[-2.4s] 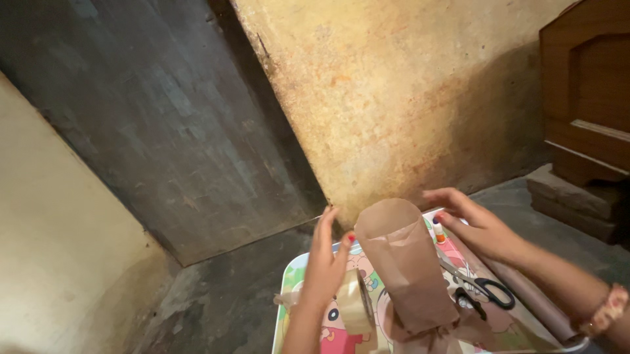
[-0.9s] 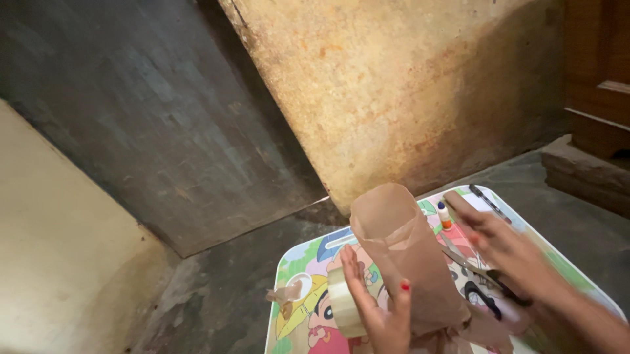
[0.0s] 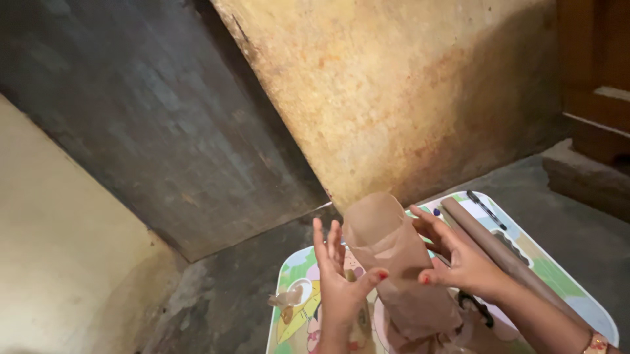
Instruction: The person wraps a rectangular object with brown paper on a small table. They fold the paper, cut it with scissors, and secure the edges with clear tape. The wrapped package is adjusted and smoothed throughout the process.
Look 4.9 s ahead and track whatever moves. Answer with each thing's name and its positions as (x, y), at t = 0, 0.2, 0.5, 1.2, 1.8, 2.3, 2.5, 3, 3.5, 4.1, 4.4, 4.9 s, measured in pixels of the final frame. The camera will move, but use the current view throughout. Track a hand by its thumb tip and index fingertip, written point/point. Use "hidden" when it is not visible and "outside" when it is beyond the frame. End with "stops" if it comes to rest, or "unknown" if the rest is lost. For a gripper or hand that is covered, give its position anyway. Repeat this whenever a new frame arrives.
package wrapped in brown paper: (404, 267) (405, 268) (406, 274) (413, 287) (416, 286) (417, 289) stops
left hand: (387, 271)/(317, 222) (386, 264)/(332, 206) (384, 251)/(338, 200) (401, 243)/(388, 227) (387, 254)/(367, 223) (355, 261)/(348, 250) (352, 263)/(337, 255) (397, 230)/(397, 225) (393, 238)/(393, 232) (378, 265)/(365, 242) (405, 245)/(384, 228) (394, 233)/(395, 228)
right hand: (422, 276)/(412, 210) (402, 271)/(392, 184) (399, 248)/(391, 186) (403, 227)/(395, 210) (408, 223)/(403, 218) (411, 224)/(407, 219) (409, 229)/(406, 226) (408, 231)/(404, 224) (435, 212)/(437, 204) (405, 231)/(406, 224) (407, 230)/(411, 221) (410, 226)/(406, 214)

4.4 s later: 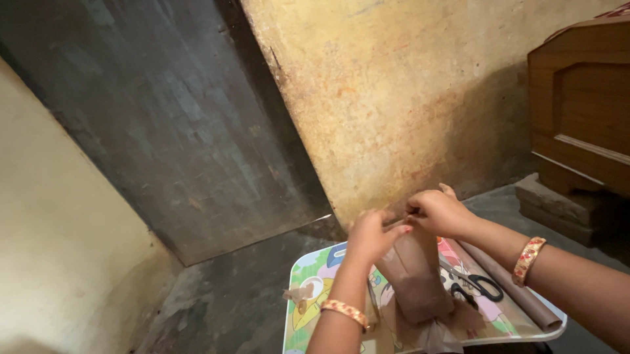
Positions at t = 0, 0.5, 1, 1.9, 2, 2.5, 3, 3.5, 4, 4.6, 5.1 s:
package wrapped in brown paper: (413, 270) (415, 269) (410, 257) (401, 258) (401, 258) (401, 258) (401, 258) (401, 258) (401, 258) (408, 265) (408, 266)
black-handled scissors: (466, 280) (466, 280) (466, 280) (446, 266) (446, 266) (448, 267) (457, 253) (454, 225) (451, 203) (462, 214) (490, 218)
left hand: (408, 231)/(392, 220) (400, 223)/(400, 220) (423, 216)/(424, 206) (473, 280)/(460, 259) (472, 285)/(456, 261) (470, 284)/(448, 261) (466, 270)/(461, 249) (467, 249)/(453, 221) (453, 218)/(447, 206) (424, 234)/(403, 204) (414, 218)/(413, 216)
right hand: (409, 222)/(411, 217) (412, 217)/(409, 210) (441, 205)/(435, 193) (454, 270)/(457, 260) (455, 272)/(458, 266) (462, 276)/(463, 265) (465, 267)/(467, 255) (466, 249)/(468, 226) (458, 232)/(468, 209) (472, 237)/(475, 211) (496, 243)/(497, 207)

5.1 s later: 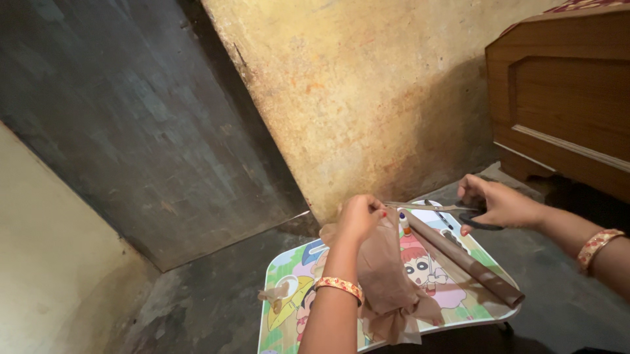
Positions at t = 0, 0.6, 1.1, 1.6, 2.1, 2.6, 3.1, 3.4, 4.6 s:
black-handled scissors: (453, 208) (460, 207) (455, 210) (453, 208) (440, 211) (435, 211) (431, 211) (427, 212) (412, 214)
left hand: (383, 213)/(382, 211) (387, 212)/(385, 210) (382, 213)/(389, 211) (390, 217)/(391, 214) (387, 214)/(392, 215) (386, 215)/(392, 216) (387, 216)/(394, 216) (385, 214)/(392, 215) (388, 212)/(394, 210)
right hand: (459, 232)/(459, 197) (474, 229)/(466, 188) (470, 234)/(460, 193) (474, 232)/(458, 188) (461, 234)/(441, 193) (450, 230)/(432, 193) (446, 235)/(427, 190) (443, 234)/(424, 192) (423, 235)/(402, 193)

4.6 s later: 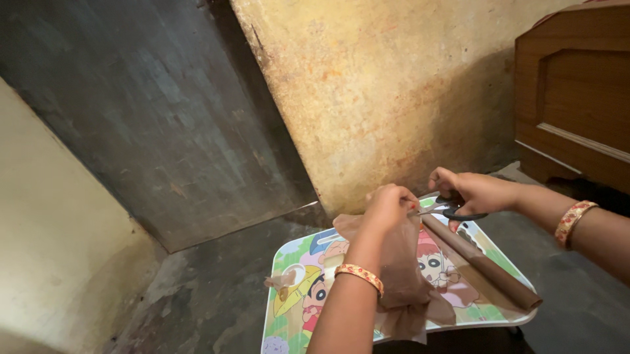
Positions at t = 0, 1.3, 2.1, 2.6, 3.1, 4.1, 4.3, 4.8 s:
package wrapped in brown paper: (398, 258) (391, 256) (390, 255) (394, 257) (391, 256) (391, 257) (391, 256) (389, 243)
black-handled scissors: (437, 208) (418, 208) (409, 210) (409, 211) (405, 209) (396, 206) (394, 205) (374, 193)
strip of brown paper: hidden (397, 203) (399, 200) (393, 203) (388, 202) (385, 199) (384, 198) (352, 174)
left hand: (409, 205)/(416, 203) (376, 215)/(379, 211) (379, 212)/(380, 208) (364, 224)/(365, 217) (358, 218)/(361, 214) (367, 214)/(368, 210) (367, 212)/(367, 209) (334, 189)/(334, 184)
right hand: (448, 231)/(427, 186) (433, 227)/(413, 184) (422, 222)/(399, 182) (419, 227)/(397, 182) (414, 220)/(392, 183) (406, 219)/(381, 177) (401, 214)/(383, 181) (383, 209)/(373, 168)

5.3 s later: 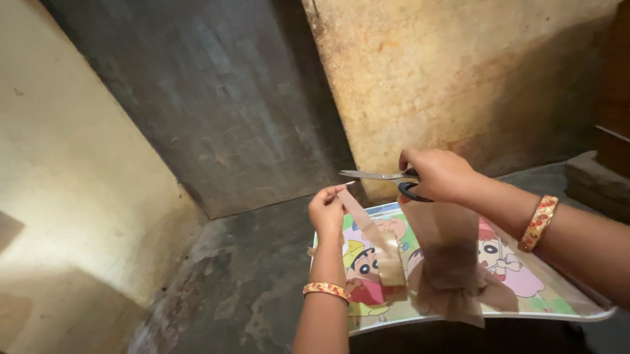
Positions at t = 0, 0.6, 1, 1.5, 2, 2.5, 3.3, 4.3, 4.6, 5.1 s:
package wrapped in brown paper: (445, 246) (445, 246) (445, 246) (445, 246) (445, 246) (445, 246) (459, 251) (459, 249) (458, 249) (457, 245)
black-handled scissors: (394, 178) (337, 189) (336, 195) (334, 206) (335, 199) (368, 176) (515, 165) (482, 172) (488, 170) (497, 179)
strip of brown paper: (362, 218) (337, 222) (337, 223) (331, 238) (323, 240) (333, 253) stops
left hand: (342, 194)/(344, 187) (324, 210)/(328, 207) (342, 221)/(339, 219) (336, 229)/(330, 226) (343, 229)/(338, 226) (386, 202)/(378, 197) (480, 226)/(469, 207) (431, 238)/(427, 215) (422, 222)/(418, 213) (449, 236)/(415, 178)
right hand: (402, 200)/(406, 166) (338, 207)/(350, 190) (336, 214)/(347, 199) (338, 225)/(347, 210) (340, 218)/(348, 202) (374, 194)/(379, 176) (518, 188)/(513, 163) (479, 198)/(483, 175) (483, 196)/(486, 173) (481, 199)/(495, 181)

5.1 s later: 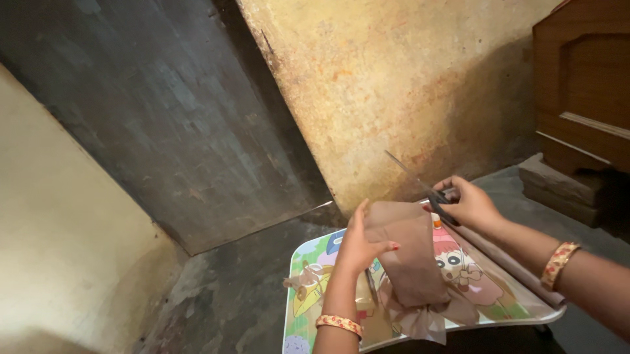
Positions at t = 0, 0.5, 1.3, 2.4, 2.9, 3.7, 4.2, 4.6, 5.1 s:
black-handled scissors: (430, 193) (454, 212) (459, 256) (464, 267) stops
left hand: (400, 248)/(366, 198) (429, 231)/(407, 201) (479, 284)/(479, 259) (385, 236)/(351, 212) (421, 254)/(371, 226) (402, 266)/(392, 239) (397, 247)/(370, 217) (368, 230)/(370, 223) (366, 258)/(336, 238)
right hand: (427, 209)/(438, 192) (455, 234)/(467, 216) (469, 267)/(472, 268) (431, 213)/(429, 204) (421, 242)/(424, 212) (438, 248)/(428, 228) (435, 227)/(422, 202) (425, 214)/(415, 202) (390, 241)/(379, 225)

